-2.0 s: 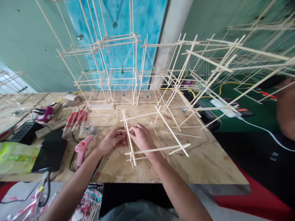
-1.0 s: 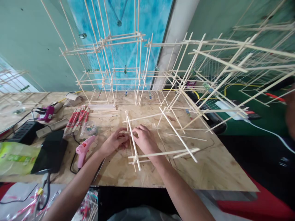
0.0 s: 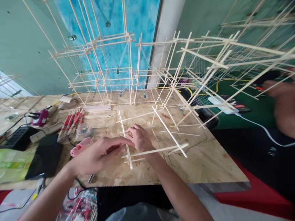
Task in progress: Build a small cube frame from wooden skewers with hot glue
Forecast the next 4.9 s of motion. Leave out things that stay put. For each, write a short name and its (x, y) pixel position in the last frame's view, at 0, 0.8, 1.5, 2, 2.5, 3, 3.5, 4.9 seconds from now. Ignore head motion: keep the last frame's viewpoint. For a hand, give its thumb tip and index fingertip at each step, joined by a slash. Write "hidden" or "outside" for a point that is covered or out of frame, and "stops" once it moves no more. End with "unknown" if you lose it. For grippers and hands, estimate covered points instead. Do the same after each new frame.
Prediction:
left hand: (125, 148)/(134, 147) (129, 152)/(133, 159) (117, 147)/(119, 150) (127, 150)/(126, 154) (131, 149)/(133, 154) (133, 152)/(130, 157) (132, 150)/(128, 155) (130, 149)/(127, 158)

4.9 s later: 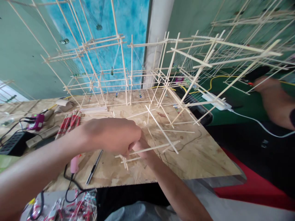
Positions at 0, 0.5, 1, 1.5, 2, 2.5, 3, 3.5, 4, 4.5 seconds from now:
left hand: (123, 149)/(118, 157) (124, 149)/(121, 152) (121, 137)/(112, 143) (119, 137)/(115, 131) (124, 139)/(121, 131) (123, 138)/(121, 131) (110, 143)/(111, 140) (119, 158)/(120, 151) (122, 160)/(127, 154) (123, 167)/(130, 159)

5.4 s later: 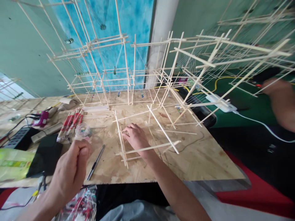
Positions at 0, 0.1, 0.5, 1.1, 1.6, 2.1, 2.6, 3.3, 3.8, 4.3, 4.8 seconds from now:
left hand: (87, 149)/(89, 154) (93, 158)/(92, 167) (112, 211)/(111, 214) (117, 198)/(110, 202) (113, 149)/(109, 159) (116, 134)/(116, 144) (121, 137)/(121, 135) (119, 137)/(121, 134) stops

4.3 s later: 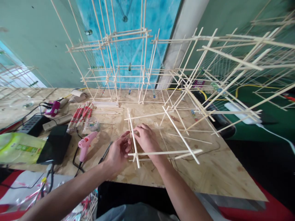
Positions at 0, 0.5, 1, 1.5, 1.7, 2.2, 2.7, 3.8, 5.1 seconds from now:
left hand: (128, 137)/(129, 132) (128, 136)/(130, 132) (130, 135)/(128, 126) (130, 133)/(131, 130) stops

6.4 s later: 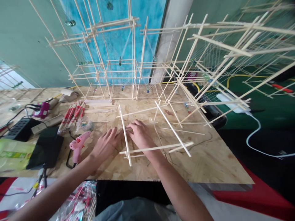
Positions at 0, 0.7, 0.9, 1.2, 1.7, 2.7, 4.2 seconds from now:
left hand: (114, 140)/(125, 131) (120, 138)/(127, 132) (121, 137)/(126, 133) (121, 136)/(125, 133) (123, 134)/(126, 128) (122, 132)/(126, 127) (114, 144)/(125, 131)

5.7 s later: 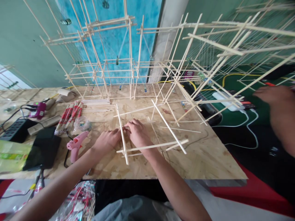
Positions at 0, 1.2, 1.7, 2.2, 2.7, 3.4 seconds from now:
left hand: (117, 136)/(124, 129) (122, 129)/(123, 127) (121, 130)/(123, 127) (121, 129)/(123, 127) (121, 130)/(123, 128) (124, 138)/(125, 129)

